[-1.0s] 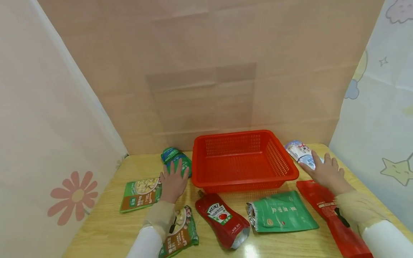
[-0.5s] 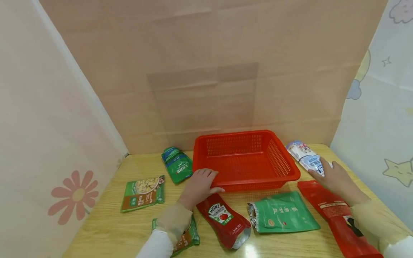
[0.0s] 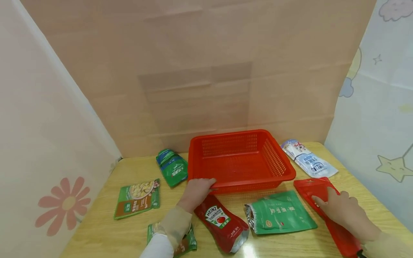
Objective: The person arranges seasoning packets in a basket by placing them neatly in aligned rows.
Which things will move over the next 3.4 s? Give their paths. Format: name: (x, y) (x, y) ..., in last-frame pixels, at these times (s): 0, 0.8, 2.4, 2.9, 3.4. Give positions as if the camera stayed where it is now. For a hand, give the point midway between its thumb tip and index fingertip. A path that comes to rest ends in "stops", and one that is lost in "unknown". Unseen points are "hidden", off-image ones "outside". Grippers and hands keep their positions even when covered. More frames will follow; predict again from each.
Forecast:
red dried chili pouch: (328, 209) (332, 206) hidden (345, 199) (347, 190)
right hand: (329, 201) (335, 220) unknown

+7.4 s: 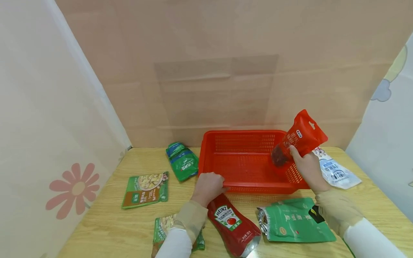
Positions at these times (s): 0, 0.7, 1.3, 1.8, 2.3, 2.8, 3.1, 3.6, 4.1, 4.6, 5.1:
red dried chili pouch: (297, 140) (292, 144) (291, 145) (289, 145) (285, 145) stops
right hand: (299, 145) (296, 149) (295, 151) (291, 153) (287, 153) (285, 155) (285, 155) (287, 157) (291, 164) (278, 195) (282, 190)

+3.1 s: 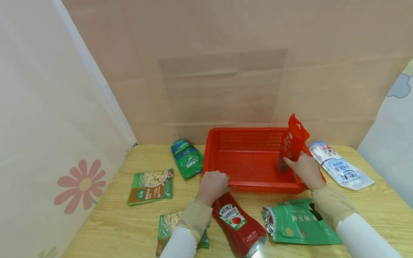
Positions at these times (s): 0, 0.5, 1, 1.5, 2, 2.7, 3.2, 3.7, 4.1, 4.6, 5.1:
left hand: (233, 189) (233, 190) (233, 190) (232, 191) (231, 190) (212, 152) (188, 157) (197, 168) (193, 170) (188, 171) (188, 170)
right hand: (292, 155) (294, 156) (298, 164) (284, 196) (289, 191) stops

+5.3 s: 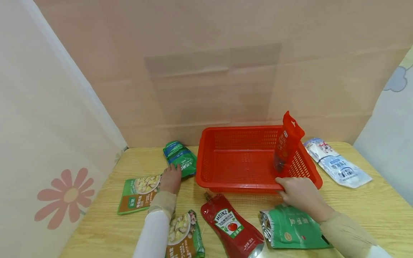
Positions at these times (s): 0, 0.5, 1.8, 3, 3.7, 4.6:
green and blue seasoning pouch: (181, 158) (181, 161) (182, 161) (180, 160) (178, 160) (176, 165)
left hand: (180, 171) (181, 173) (186, 171) (182, 167) (179, 162) (171, 167)

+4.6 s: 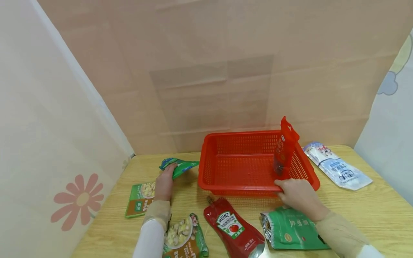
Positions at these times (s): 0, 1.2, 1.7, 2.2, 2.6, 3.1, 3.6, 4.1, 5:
green and blue seasoning pouch: (179, 166) (175, 156) (178, 150) (180, 148) (189, 147) (209, 158) (215, 171) (222, 174) (215, 174)
left hand: (175, 171) (167, 154) (170, 147) (170, 140) (180, 141) (200, 147) (205, 155) (221, 173) (226, 182)
right hand: (283, 192) (282, 190) (283, 191) (280, 192) (249, 185) (236, 183) (237, 194) (248, 196) (253, 186)

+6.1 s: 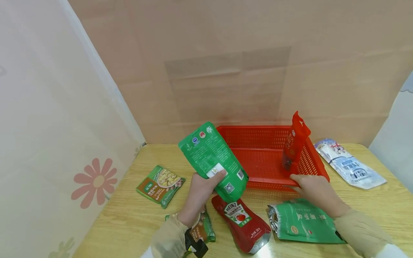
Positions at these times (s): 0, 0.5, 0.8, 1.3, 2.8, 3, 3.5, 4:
green and blue seasoning pouch: (214, 161) (227, 148) (238, 138) (256, 134) (275, 148) (279, 149) stops
left hand: (226, 169) (239, 154) (251, 147) (265, 143) (276, 154) (281, 158) (280, 161) (280, 163)

